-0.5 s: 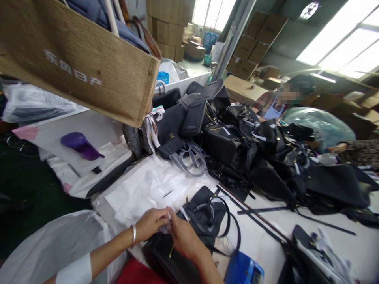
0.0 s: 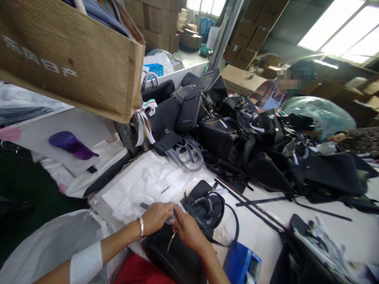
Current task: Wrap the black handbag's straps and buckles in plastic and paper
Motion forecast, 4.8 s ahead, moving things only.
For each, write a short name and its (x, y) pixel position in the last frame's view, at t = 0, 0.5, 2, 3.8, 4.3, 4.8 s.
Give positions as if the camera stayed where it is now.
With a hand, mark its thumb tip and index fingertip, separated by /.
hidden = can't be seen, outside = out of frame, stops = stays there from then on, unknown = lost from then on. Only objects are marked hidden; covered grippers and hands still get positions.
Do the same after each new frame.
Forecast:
clear plastic strap sleeve: (170, 215) (165, 203) (189, 196) stops
clear plastic strap sleeve: hidden hidden (148, 199) (165, 215) (156, 216) (156, 215)
left hand: (173, 212)/(172, 216) (186, 210)/(187, 211) (147, 186)/(147, 191) (163, 218)/(161, 222) (157, 220)/(155, 218) (157, 220)/(154, 218)
right hand: (175, 222)/(171, 208) (186, 217)/(185, 201) (152, 207)/(158, 197) (169, 219)/(169, 220) (172, 216)/(170, 219) (178, 221)/(177, 223)

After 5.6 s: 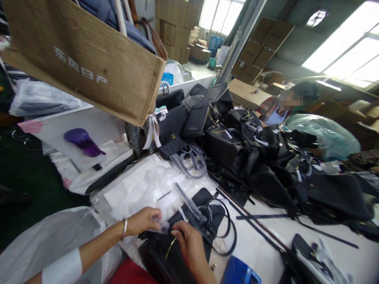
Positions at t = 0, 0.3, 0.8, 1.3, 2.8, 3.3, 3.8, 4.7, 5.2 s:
black handbag with gold zipper: (180, 245) (179, 244) (180, 242) (183, 239) (198, 217) (187, 234) (191, 250) (188, 261) (189, 254)
clear plastic strap sleeve: (190, 203) (190, 203) (190, 203) (190, 203) (177, 218) (165, 253) outside outside outside
clear plastic strap sleeve: (163, 224) (165, 226) (169, 228) (173, 207) (168, 220) (157, 263) outside outside outside
right hand: (177, 231)/(174, 233) (173, 233)/(172, 225) (181, 234)/(180, 233) (199, 232)/(197, 234) unknown

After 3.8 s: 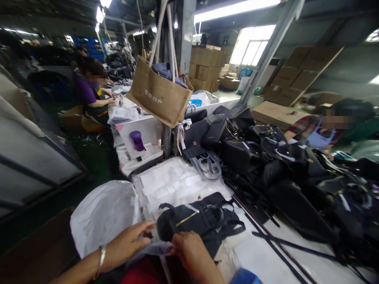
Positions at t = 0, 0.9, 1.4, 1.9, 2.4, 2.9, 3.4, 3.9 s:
black handbag with gold zipper: (195, 225) (191, 226) (193, 225) (196, 229) (196, 233) (199, 232) (198, 232) (200, 235)
clear plastic strap sleeve: (157, 248) (157, 256) (166, 244) (175, 232) (189, 217) (194, 214) (191, 213) (188, 217)
clear plastic strap sleeve: (151, 250) (150, 263) (160, 249) (172, 234) (189, 218) (196, 214) (187, 215) (188, 218)
left hand: (152, 247)/(160, 229) (162, 249)/(160, 258) (169, 238)/(164, 245) (178, 226)/(173, 233) (193, 213)/(189, 217) (199, 210)/(196, 213) (204, 208)/(202, 211) (208, 208)/(207, 210)
right hand: (175, 250)/(175, 250) (176, 252)/(175, 247) (181, 244)/(183, 243) (189, 231)/(190, 228) (202, 223)/(201, 219) (213, 217)/(209, 215) (211, 212)/(208, 212) (215, 215)/(213, 217)

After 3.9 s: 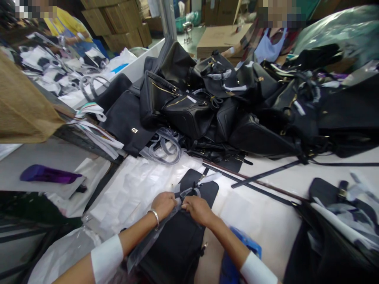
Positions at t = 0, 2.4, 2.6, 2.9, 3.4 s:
black handbag with gold zipper: (179, 235) (169, 229) (169, 231) (169, 227) (170, 226)
clear plastic strap sleeve: (157, 229) (126, 182) (169, 73) (189, 129) (187, 132)
clear plastic strap sleeve: (149, 241) (127, 187) (181, 86) (210, 140) (213, 139)
right hand: (185, 206)/(185, 208) (197, 195)/(194, 193) (195, 189)/(194, 189) (196, 184)/(196, 188) (199, 192)/(198, 185)

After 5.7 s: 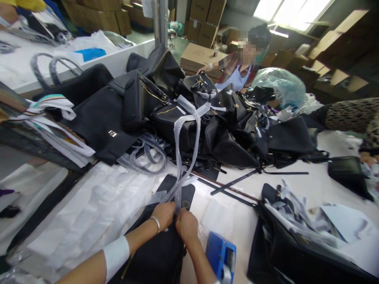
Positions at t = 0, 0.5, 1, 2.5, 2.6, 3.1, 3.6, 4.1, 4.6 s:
black handbag with gold zipper: (159, 246) (159, 248) (159, 248) (159, 246) (158, 246) (157, 245) (158, 250) (144, 262) outside
left hand: (170, 212)/(173, 210) (175, 206)/(175, 212) (171, 206)/(173, 211) (172, 213)/(174, 215) (172, 215)/(172, 217) (174, 198)/(174, 197) (179, 210)/(181, 209) (97, 261)/(104, 260) outside
right hand: (182, 214)/(180, 216) (183, 216)/(181, 215) (181, 217)/(178, 216) (179, 213)/(178, 215) (179, 214)/(178, 215) (177, 217)/(177, 214) (177, 208)/(184, 197) (159, 230)/(157, 228) outside

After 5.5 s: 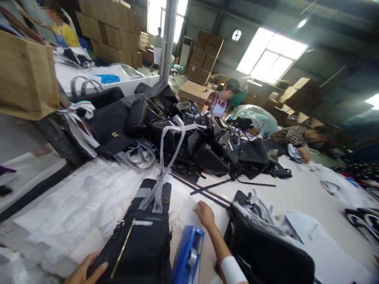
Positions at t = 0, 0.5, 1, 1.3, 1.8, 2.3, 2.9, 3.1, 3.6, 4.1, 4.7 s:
black handbag with gold zipper: (134, 237) (139, 233) (140, 233) (130, 238) (122, 235) (121, 232) (121, 229) (123, 224) (122, 224) (116, 230) (113, 231)
small white paper sheet: (198, 209) (201, 205) (174, 203) (142, 218) (114, 228) (114, 220) (111, 221) (112, 222) (112, 223) (110, 219) (106, 219)
right hand: (195, 211)/(196, 207) (205, 205)/(205, 208) (185, 198)/(185, 201) (152, 210)/(154, 212) (121, 209)/(121, 211) (113, 215)/(122, 199) (109, 211)/(121, 195) (112, 208)/(121, 197) (121, 203)/(123, 204) (121, 199)/(120, 202) (123, 206)/(127, 200)

